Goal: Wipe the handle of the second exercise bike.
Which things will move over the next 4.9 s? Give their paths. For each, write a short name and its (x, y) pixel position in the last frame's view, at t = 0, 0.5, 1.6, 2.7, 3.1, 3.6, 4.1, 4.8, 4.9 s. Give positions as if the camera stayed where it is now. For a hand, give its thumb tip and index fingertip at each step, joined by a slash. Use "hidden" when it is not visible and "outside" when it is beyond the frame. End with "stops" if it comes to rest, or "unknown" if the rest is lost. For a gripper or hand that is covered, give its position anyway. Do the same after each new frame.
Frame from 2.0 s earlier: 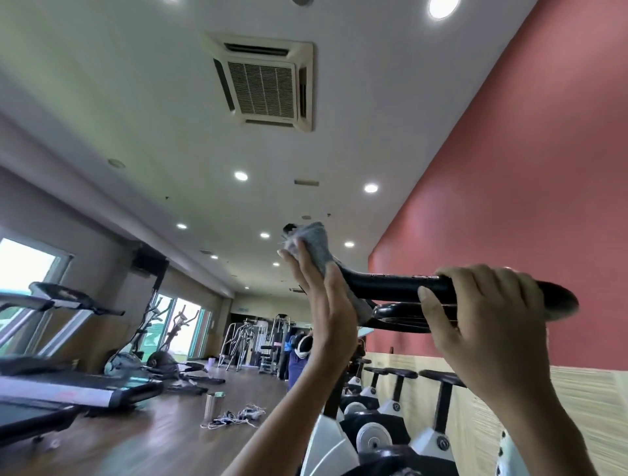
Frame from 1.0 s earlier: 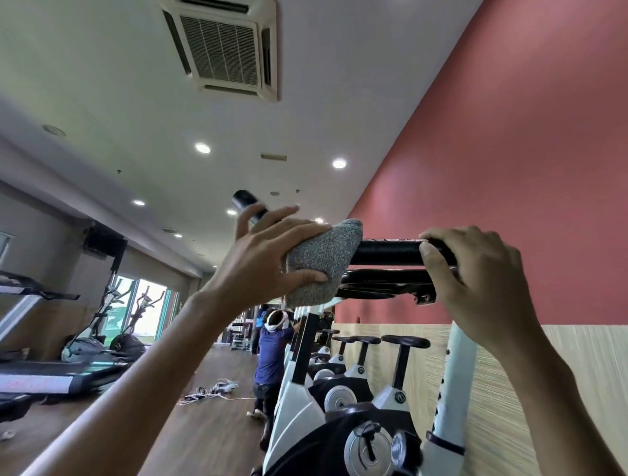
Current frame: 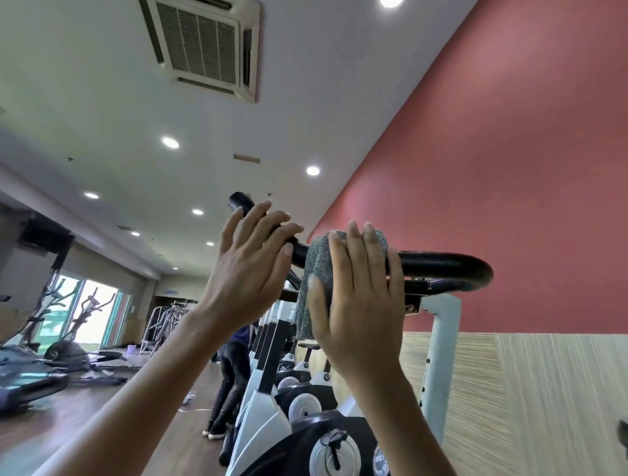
grey cleaning cloth: (332, 270) (356, 267) (448, 267) (473, 284) (467, 258) (443, 257) (345, 258) (354, 258) (350, 258)
left hand: (284, 241)/(294, 230) (285, 244)/(294, 234) (384, 263)/(379, 235) (390, 262)/(393, 235) (391, 262)/(393, 231) (293, 231)/(286, 207) (284, 232)/(287, 227) (285, 236)/(284, 235) (282, 236)/(282, 233)
right hand: (326, 268)/(337, 234) (348, 264)/(366, 234) (444, 267)/(465, 237) (489, 286)/(487, 265) (469, 263)/(477, 239) (449, 251)/(458, 238) (340, 253)/(359, 241) (338, 220)/(356, 252) (336, 220)/(353, 255)

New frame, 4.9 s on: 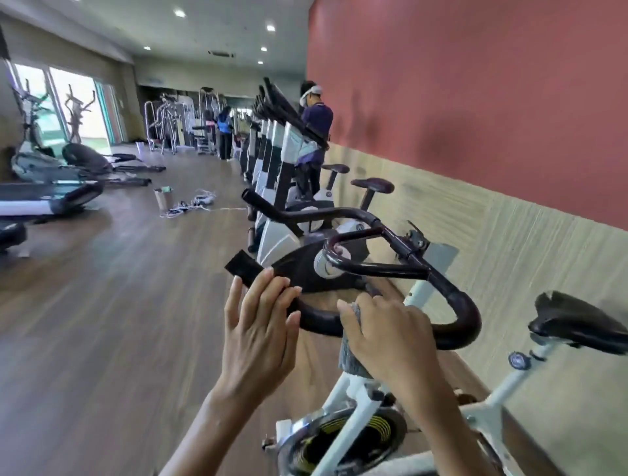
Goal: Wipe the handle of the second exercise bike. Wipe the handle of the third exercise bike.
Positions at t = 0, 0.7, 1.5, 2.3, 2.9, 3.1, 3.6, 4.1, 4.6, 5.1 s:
grey cleaning cloth: (353, 343) (393, 324) (451, 309) (432, 329) outside hidden hidden hidden hidden hidden
left hand: (289, 306)/(289, 284) (326, 322)/(314, 310) (370, 328)/(361, 322) (353, 332)/(336, 317) outside outside unknown
right hand: (344, 292)/(357, 310) (400, 319)/(401, 310) (453, 302)/(445, 290) (430, 324)/(434, 313) outside unknown

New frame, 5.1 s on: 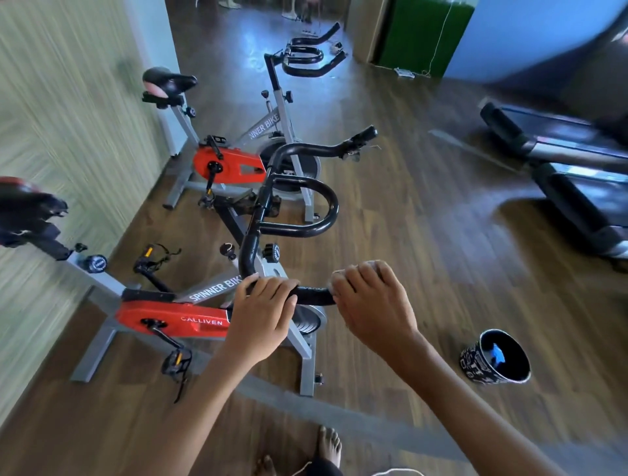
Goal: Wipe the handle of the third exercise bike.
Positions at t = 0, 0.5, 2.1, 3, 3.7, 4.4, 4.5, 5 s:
grey cleaning cloth: (343, 275) (388, 306) (363, 291) (334, 296) (334, 303) (315, 303) (317, 296) (284, 295)
left hand: (289, 294)/(293, 287) (290, 295)/(294, 287) (288, 297)/(291, 279) (284, 301)/(293, 281) (266, 302)/(275, 276) (299, 305)/(304, 278) (313, 305)/(312, 278) (307, 302)/(298, 280)
right hand: (342, 286)/(348, 278) (335, 280)/(341, 285) (350, 302)/(382, 289) (318, 302)/(333, 290) (335, 308)/(338, 281) (371, 291)/(372, 266) (367, 291)/(364, 270) (363, 291)/(358, 272)

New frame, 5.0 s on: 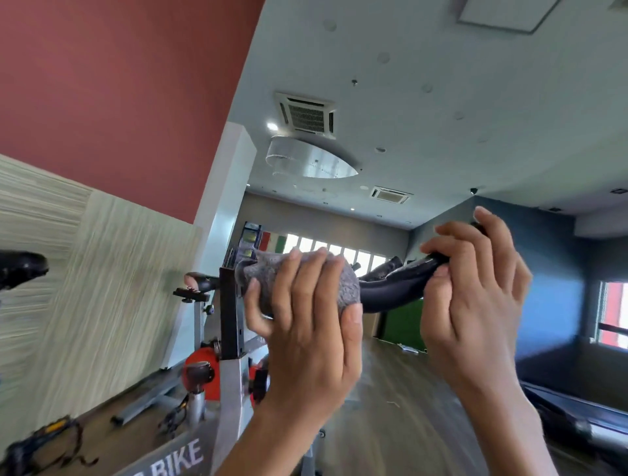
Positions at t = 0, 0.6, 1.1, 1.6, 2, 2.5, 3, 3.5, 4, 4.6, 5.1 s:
grey cleaning cloth: (302, 283) (260, 274) (243, 271) (242, 271) (249, 273) (322, 279) (324, 306) (316, 278) (278, 279) (273, 270) (288, 275)
left hand: (344, 297)/(331, 255) (268, 282)/(254, 248) (252, 282)/(233, 256) (246, 278)/(231, 255) (254, 280)/(242, 250) (346, 295)/(341, 261) (342, 279)/(323, 291) (326, 265)/(295, 270) (278, 261)/(256, 252) (277, 256)/(257, 255) (294, 255)/(282, 301)
right hand: (447, 269)/(429, 251) (404, 271)/(396, 257) (351, 262)/(348, 282) (346, 270)/(335, 292) (340, 264)/(337, 286) (417, 241)/(403, 241) (424, 242)/(434, 270) (417, 263)/(435, 271) (412, 265)/(432, 273) (400, 269)/(431, 279) (399, 271)/(429, 281)

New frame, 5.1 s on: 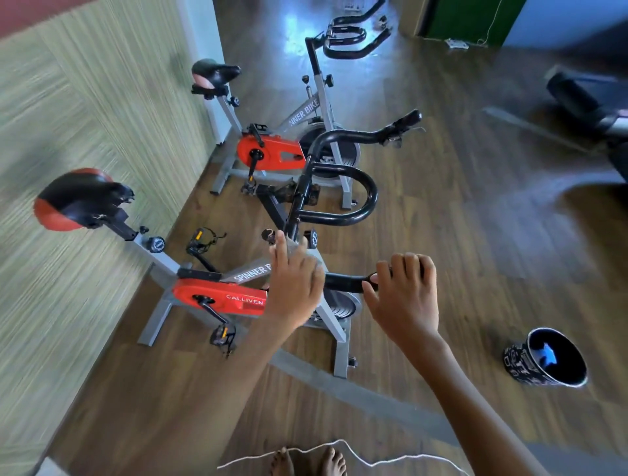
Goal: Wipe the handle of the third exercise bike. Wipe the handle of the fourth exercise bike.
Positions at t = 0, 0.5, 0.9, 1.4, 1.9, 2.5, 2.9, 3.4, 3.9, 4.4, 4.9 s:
grey cleaning cloth: (312, 261) (330, 275) (335, 271) (393, 363) (512, 280) (504, 175) (448, 140) (421, 143) (437, 118) (409, 105) (400, 113)
left hand: (314, 265)/(311, 266) (346, 282)/(334, 270) (329, 259)/(327, 259) (390, 349)/(382, 349) (522, 270)/(497, 271) (508, 167)/(491, 175) (446, 136)/(443, 140) (419, 140)/(417, 147) (445, 116)/(441, 122) (416, 96)/(412, 112) (401, 110)/(403, 114)
right hand: (374, 275)/(391, 278) (377, 274)/(390, 277) (386, 282)/(392, 273) (447, 364)/(452, 356) (553, 287)/(548, 282) (528, 171)/(521, 174) (457, 126)/(454, 129) (414, 120)/(404, 131) (384, 109)/(383, 112) (366, 116)/(357, 134) (366, 132)/(354, 146)

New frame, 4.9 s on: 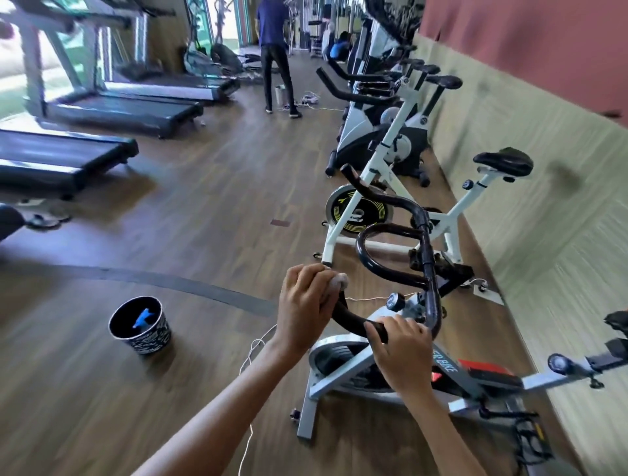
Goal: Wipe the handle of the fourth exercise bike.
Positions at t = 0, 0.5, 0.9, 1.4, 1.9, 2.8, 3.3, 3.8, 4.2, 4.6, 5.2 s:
grey cleaning cloth: (334, 287) (331, 278) (330, 287) (318, 288) (324, 290) (329, 292) (331, 302) (318, 322) (316, 309) (332, 306) (342, 305)
left hand: (336, 279)/(332, 276) (325, 270)/(326, 274) (328, 286)/(329, 275) (349, 311)/(351, 303) (343, 309)/(340, 292) (340, 312)/(341, 295) (341, 310)/(336, 292) (330, 332)/(298, 310) (328, 319)/(301, 300) (342, 317)/(323, 297) (342, 315)/(339, 295)
right hand: (369, 323)/(378, 333) (371, 322)/(378, 331) (372, 325)/(385, 334) (373, 327)/(386, 329) (376, 331)/(388, 328) (378, 329)/(389, 324) (377, 336)/(388, 318) (388, 360)/(398, 332) (393, 359)/(392, 328) (407, 343)/(407, 317) (408, 343)/(408, 317)

